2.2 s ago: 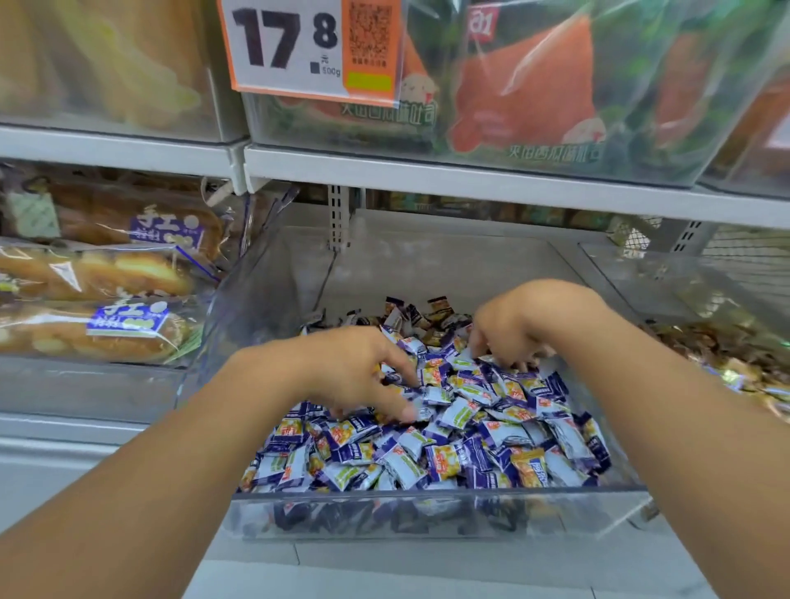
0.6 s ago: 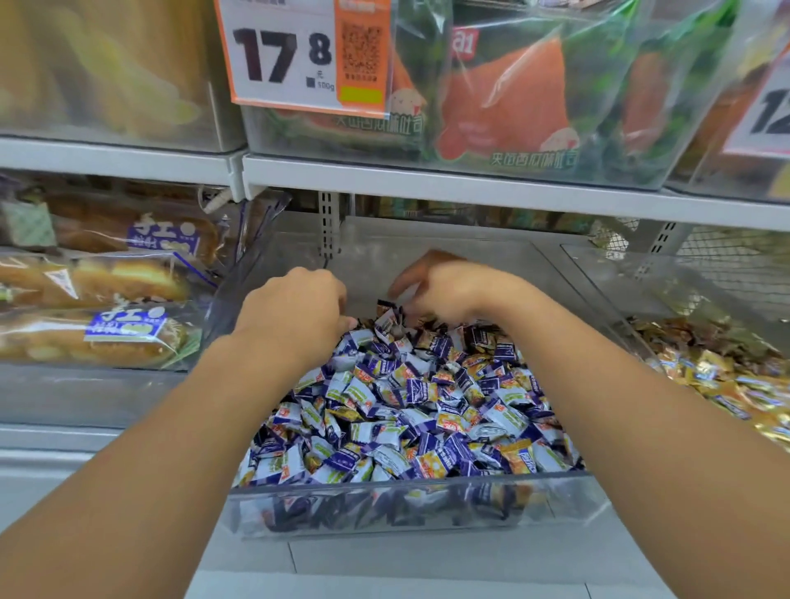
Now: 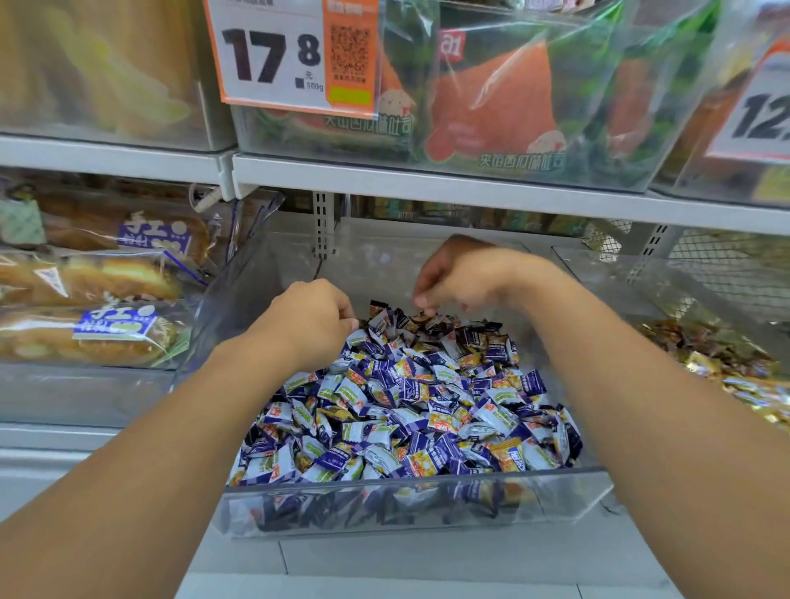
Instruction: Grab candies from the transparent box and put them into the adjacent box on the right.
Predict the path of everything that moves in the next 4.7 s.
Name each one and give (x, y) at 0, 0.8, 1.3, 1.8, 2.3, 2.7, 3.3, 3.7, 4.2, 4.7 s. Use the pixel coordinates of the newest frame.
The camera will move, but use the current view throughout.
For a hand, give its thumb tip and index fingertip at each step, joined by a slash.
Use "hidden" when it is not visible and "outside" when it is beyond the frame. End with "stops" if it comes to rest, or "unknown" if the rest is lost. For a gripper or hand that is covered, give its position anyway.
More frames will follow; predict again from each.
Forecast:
first bunch of gold-wrapped candies: hidden hidden (455, 301) (404, 309) (365, 302) (360, 324) (433, 318) (672, 338) (705, 332) hidden
second bunch of gold-wrapped candies: hidden hidden hidden hidden (446, 358) (470, 337) (532, 283) (786, 362) outside hidden
left hand: (358, 316)/(351, 334) (379, 375)/(372, 371) (420, 332)/(398, 339) (393, 296)/(395, 311) (369, 292)/(381, 302) (369, 302)/(382, 311) (451, 301)/(473, 298) (693, 320)/(723, 324) (717, 306)/(722, 310) (698, 380)/(667, 335)
right hand: (413, 306)/(417, 309) (413, 321)/(413, 314) (455, 322)/(463, 329) (406, 316)/(425, 323) (450, 362)/(464, 346) (456, 359)/(456, 355) (521, 300)/(506, 302) (757, 353)/(739, 350) outside/(764, 349) (666, 428)/(623, 418)

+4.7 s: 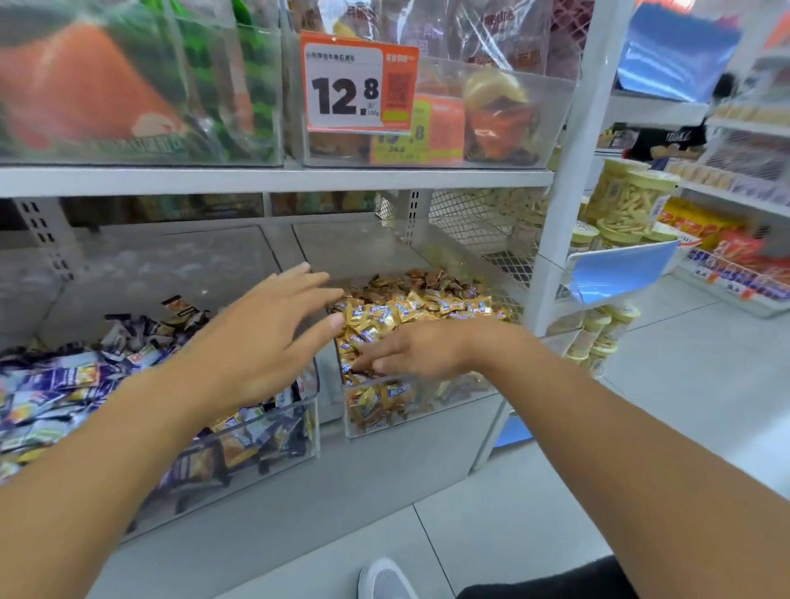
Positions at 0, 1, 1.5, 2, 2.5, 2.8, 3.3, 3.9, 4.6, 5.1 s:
third bunch of gold-wrapped candies: hidden hidden hidden hidden hidden hidden (62, 316) (39, 352) (43, 349) (22, 340)
left hand: (344, 313)/(349, 282) (56, 406)/(78, 369) (55, 367)/(45, 346) (82, 388)/(92, 373) (75, 380)/(68, 349) (81, 374)/(74, 342) (72, 321)/(50, 308) (33, 327)/(45, 331) (33, 337)/(67, 331) (17, 315)/(50, 320)
right hand: (372, 357)/(354, 359) (184, 357)/(213, 321) (181, 285)/(150, 294) (145, 318)/(154, 316) (203, 319)/(191, 322) (198, 320)/(166, 325) (51, 307)/(56, 298) (197, 315)/(175, 316) (196, 322)/(201, 320) (212, 327)/(230, 322)

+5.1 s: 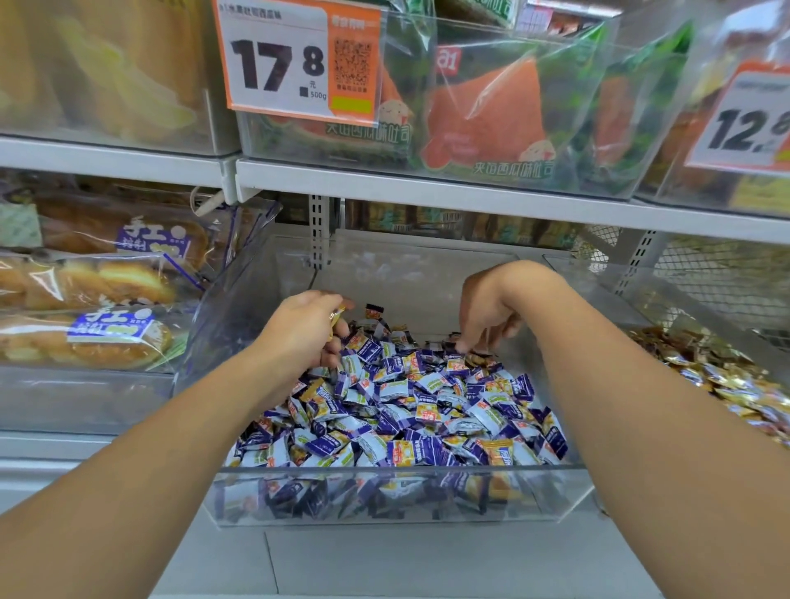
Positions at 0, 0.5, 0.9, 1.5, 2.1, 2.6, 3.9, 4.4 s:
third bunch of gold-wrapped candies: (334, 317) (346, 329) (397, 324) (383, 336) (369, 348) (375, 342) (368, 312) (365, 334)
fourth bunch of gold-wrapped candies: hidden hidden hidden hidden (431, 356) (448, 314) hidden hidden
left hand: (337, 296)/(354, 306) (346, 301)/(369, 317) (399, 276)/(413, 308) (427, 346)/(420, 360) (412, 362)/(398, 339) (381, 291)/(402, 313) (368, 281)/(383, 295) (398, 333)/(397, 343)
right hand: (458, 342)/(469, 340) (427, 340)/(437, 336) (415, 315)/(418, 305) (455, 317)/(459, 338) (413, 337)/(409, 343) (450, 308)/(443, 303) (446, 359)/(454, 361) (456, 345)/(449, 348)

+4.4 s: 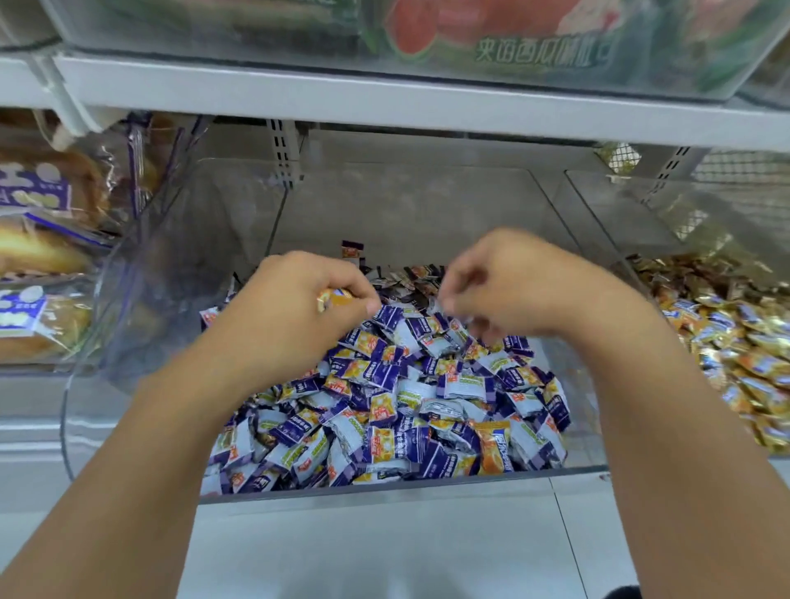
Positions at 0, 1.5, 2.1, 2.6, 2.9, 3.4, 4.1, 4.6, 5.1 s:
third bunch of gold-wrapped candies: (332, 299) (383, 315) (719, 295) hidden hidden hidden hidden hidden hidden
fourth bunch of gold-wrapped candies: hidden (466, 289) (783, 323) hidden hidden hidden hidden hidden hidden
left hand: (374, 296)/(374, 308) (407, 275)/(421, 275) (728, 196)/(728, 255) (754, 193)/(740, 233) (732, 296)/(728, 280) (443, 371)/(460, 339) (338, 328)/(329, 326) (436, 380)/(423, 345) (357, 294)/(360, 291)
right hand: (449, 303)/(439, 306) (450, 289)/(438, 291) outside/(765, 286) outside (695, 360)/(663, 369) (499, 392)/(474, 384) (415, 280)/(409, 260) (466, 376)/(472, 342) (461, 278)/(446, 280)

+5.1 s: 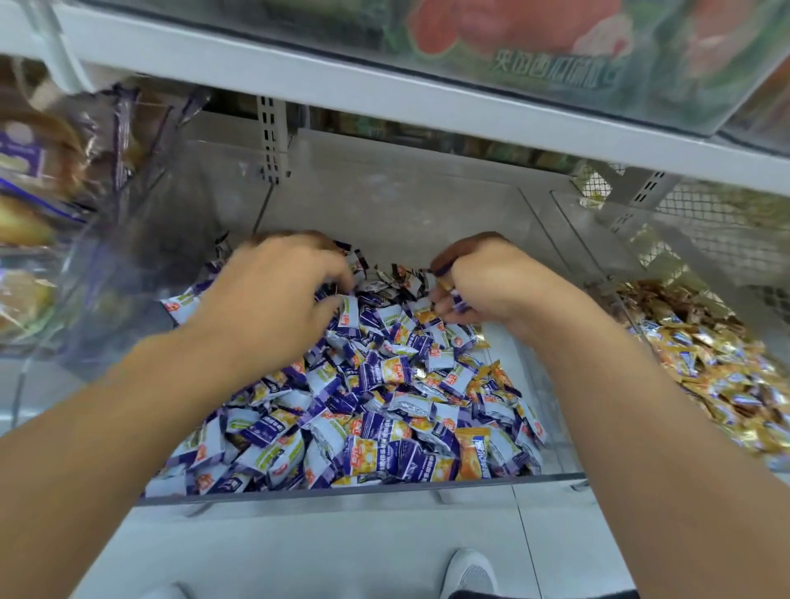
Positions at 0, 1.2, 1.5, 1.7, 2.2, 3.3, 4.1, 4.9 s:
left hand: (345, 293)/(348, 291) (355, 279)/(352, 276) (388, 300)/(399, 303) (402, 353)/(410, 328) (372, 342)/(385, 352) (392, 294)/(400, 305) (394, 301)/(414, 303) (421, 299)/(414, 326)
right hand: (449, 285)/(433, 286) (406, 301)/(415, 343) (397, 294)/(399, 318) (412, 332)/(401, 313) (425, 344)/(468, 353) (447, 356)/(466, 347) (424, 284)/(446, 305) (398, 300)/(431, 322)

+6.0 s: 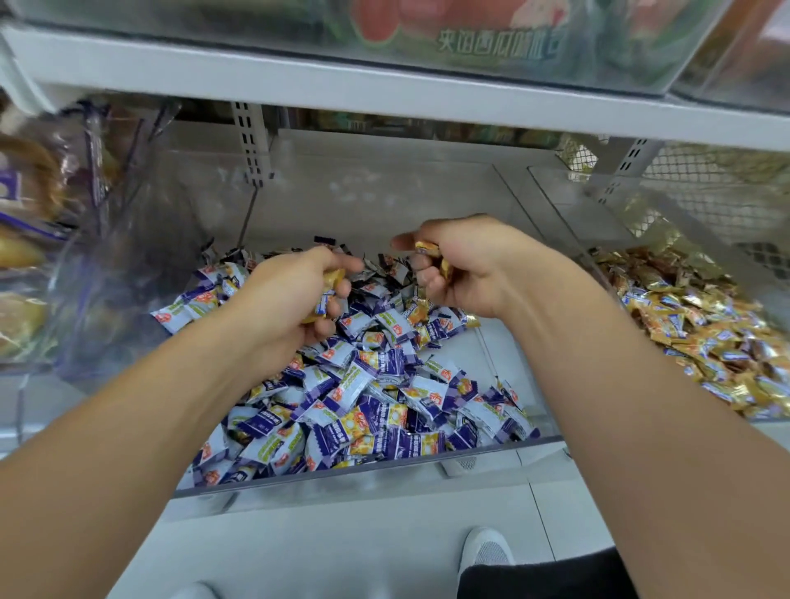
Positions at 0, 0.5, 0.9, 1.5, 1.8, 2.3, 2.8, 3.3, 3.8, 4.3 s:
fifth bunch of gold-wrapped candies: (326, 295) (334, 294) (340, 294) (349, 292) (342, 298) (346, 266) (433, 276) (646, 239) hidden hidden
sixth bunch of gold-wrapped candies: (434, 257) (446, 271) (455, 281) (423, 251) (403, 232) (495, 239) (616, 249) (734, 301) (765, 282) hidden
left hand: (336, 263)/(360, 270) (415, 343)/(424, 323) (365, 305)/(333, 334) (385, 295)/(376, 304) (368, 241)/(390, 272) (358, 245)/(371, 245) (448, 256)/(455, 256) (627, 164)/(670, 215) (667, 157)/(714, 201) (452, 371)/(445, 353)
right hand: (411, 239)/(396, 249) (422, 332)/(417, 308) (443, 236)/(453, 264) (431, 302)/(434, 303) (362, 233)/(353, 243) (446, 330)/(451, 335) (576, 236)/(600, 261) (749, 259)/(713, 260) (770, 249)/(713, 256) (526, 286)/(493, 301)

